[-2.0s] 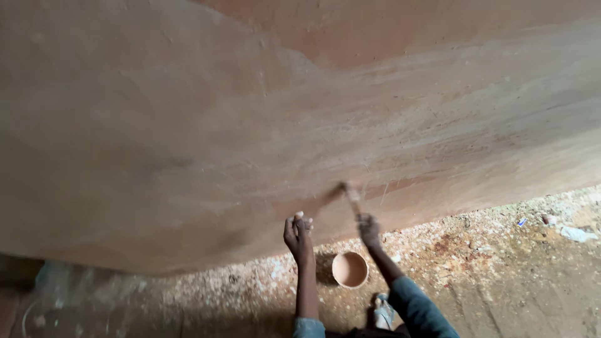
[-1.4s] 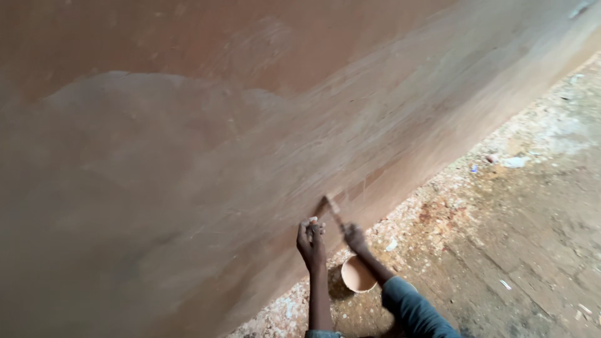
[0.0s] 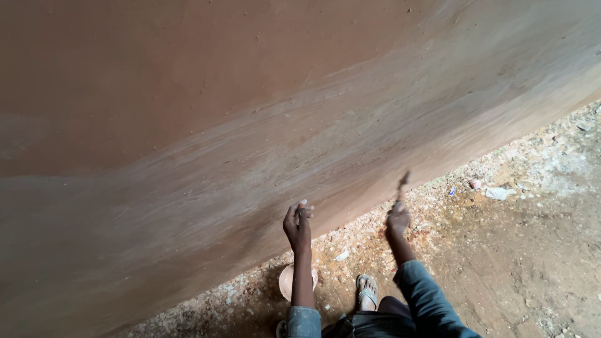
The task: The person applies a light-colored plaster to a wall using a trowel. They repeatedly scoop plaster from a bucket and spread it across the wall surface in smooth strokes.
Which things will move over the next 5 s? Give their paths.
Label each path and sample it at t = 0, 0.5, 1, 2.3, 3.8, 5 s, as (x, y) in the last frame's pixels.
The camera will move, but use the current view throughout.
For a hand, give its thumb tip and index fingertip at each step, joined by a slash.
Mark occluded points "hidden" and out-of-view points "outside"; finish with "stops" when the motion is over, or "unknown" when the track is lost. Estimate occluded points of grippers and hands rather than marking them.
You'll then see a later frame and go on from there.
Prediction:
plaster-coated brush with orange handle: (402, 191) (297, 232) (370, 215) (264, 236) (206, 272) hidden
left hand: (300, 205)/(305, 202) (283, 221)/(281, 220) (261, 236)/(261, 232) (229, 254)/(230, 251) (224, 239)/(225, 235) (275, 225)/(282, 225)
right hand: (396, 195)/(391, 202) (302, 243)/(304, 246) (366, 220)/(360, 228) (263, 248)/(266, 247) (214, 278)/(217, 277) (285, 265)/(276, 244)

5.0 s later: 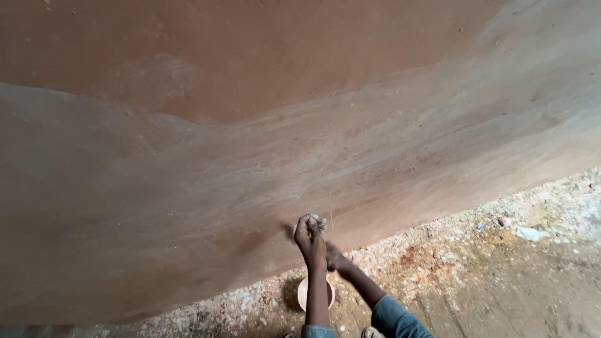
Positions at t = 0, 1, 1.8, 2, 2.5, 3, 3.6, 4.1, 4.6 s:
plaster-coated brush with orange handle: hidden (285, 223) (391, 195) (345, 195) (297, 277) (331, 313) (346, 308) hidden hidden
left hand: (312, 217)/(317, 219) (262, 222)/(265, 230) (302, 218)/(306, 226) (307, 223)/(310, 227) (252, 273)/(258, 274) (257, 331)/(261, 333) (305, 325)/(309, 333) (303, 289)/(306, 297) (304, 260)/(309, 270)
right hand: (314, 259)/(307, 240) (289, 241)/(293, 252) (386, 207)/(386, 218) (342, 214)/(345, 223) (306, 287)/(311, 288) (331, 319)/(336, 332) (347, 312)/(356, 319) (317, 289)/(316, 283) (304, 257)/(301, 252)

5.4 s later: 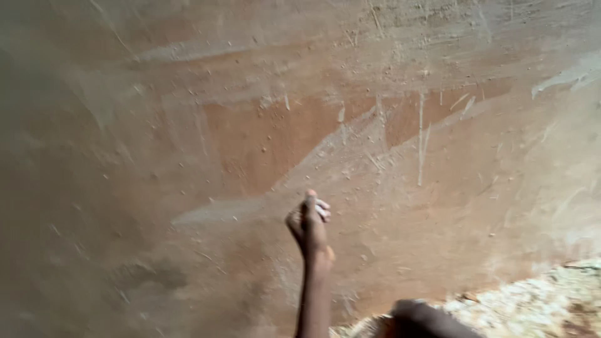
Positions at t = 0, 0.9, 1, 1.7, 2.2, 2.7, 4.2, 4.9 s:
plaster-coated brush with orange handle: hidden (426, 124) (434, 121) (310, 178) (291, 192) (469, 116) (357, 175) (484, 135)
left hand: (315, 195)/(324, 220) (277, 190)/(293, 210) (275, 192)/(291, 210) (226, 212)/(221, 196) (233, 206)/(223, 193) (272, 199)/(274, 190) (255, 196)/(254, 191) (284, 196)/(280, 193)
right hand: (398, 331)/(390, 329) (434, 140)/(449, 155) (446, 143)/(458, 154) (322, 197)/(328, 198) (312, 200)/(314, 196) (482, 126)/(476, 136) (384, 179)/(376, 185) (486, 148)/(473, 155)

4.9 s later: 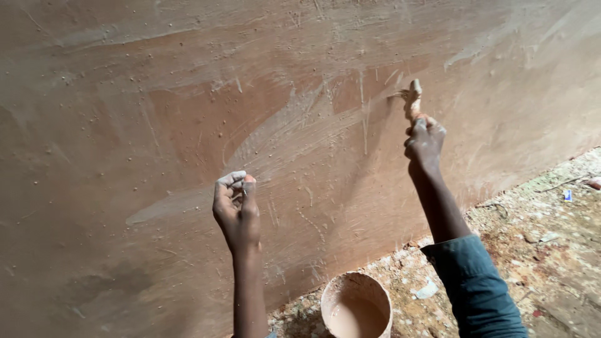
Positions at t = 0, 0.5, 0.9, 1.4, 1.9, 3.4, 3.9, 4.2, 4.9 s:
plaster-coated brush with orange handle: (414, 105) (267, 169) (224, 188) (370, 100) (222, 196) (305, 187) (284, 219) (286, 220) (412, 135)
left hand: (249, 178)/(244, 176) (231, 176)/(226, 175) (194, 185)/(192, 184) (187, 188)/(190, 188) (168, 192)/(175, 183) (241, 179)/(239, 176) (253, 185)/(248, 181) (261, 186)/(253, 184) (278, 185)/(275, 186)
right hand: (417, 116)/(407, 123) (274, 186)/(273, 180) (239, 200)/(236, 200) (371, 113)/(362, 124) (239, 208)/(244, 213) (304, 215)/(314, 204) (292, 232)/(300, 232) (293, 229)/(303, 229) (420, 143)/(415, 155)

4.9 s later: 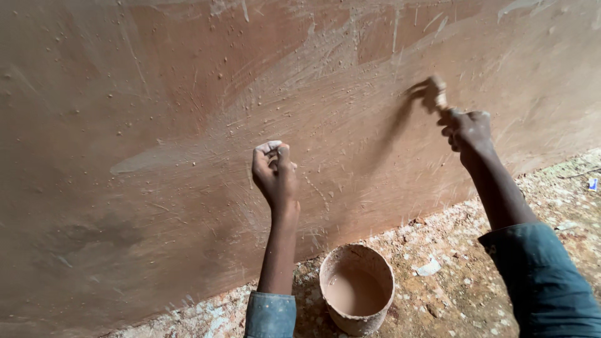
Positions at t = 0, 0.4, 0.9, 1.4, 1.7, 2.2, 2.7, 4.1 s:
plaster-coated brush with orange handle: (440, 100) (384, 144) (274, 248) (409, 156) (415, 176) (294, 231) (319, 216) (280, 263)
left hand: (285, 144)/(280, 145) (291, 139)/(290, 141) (273, 149)/(254, 139) (309, 177)/(298, 160) (303, 192)/(289, 169) (286, 185)/(273, 164) (304, 214)/(310, 189) (265, 201)/(246, 180)
right hand: (448, 111)/(440, 124) (382, 158)/(385, 174) (280, 244)/(282, 248) (419, 170)/(418, 181) (414, 188)/(420, 200) (292, 245)/(296, 245) (329, 230)/(326, 229) (279, 263)/(276, 256)

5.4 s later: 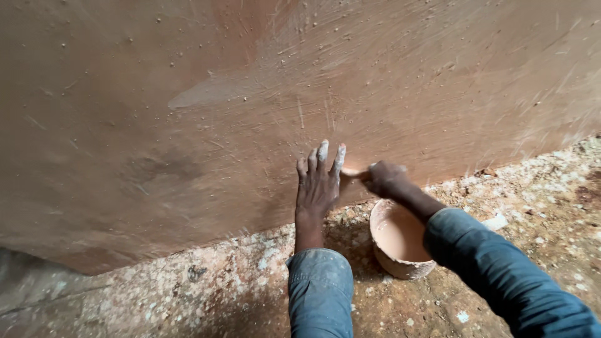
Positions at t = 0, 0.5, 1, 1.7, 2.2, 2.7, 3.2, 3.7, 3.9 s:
plaster-coated brush with orange handle: (356, 174) (496, 152) (342, 177) (445, 166) (352, 176) (422, 163) (422, 211) (396, 208) (394, 214)
left hand: (330, 174)/(340, 144) (352, 167)/(365, 135) (328, 172)/(337, 139) (334, 165)/(341, 135) (335, 163)/(340, 131) (331, 164)/(337, 132) (338, 166)/(349, 136) (345, 170)/(350, 139) (350, 170)/(353, 136)
right hand: (364, 181)/(366, 183) (501, 156)/(515, 170) (348, 178)/(364, 184) (447, 166)/(460, 169) (356, 179)/(371, 181) (431, 163)/(446, 161) (431, 204)/(459, 194) (413, 216)/(420, 215) (405, 226)/(413, 227)

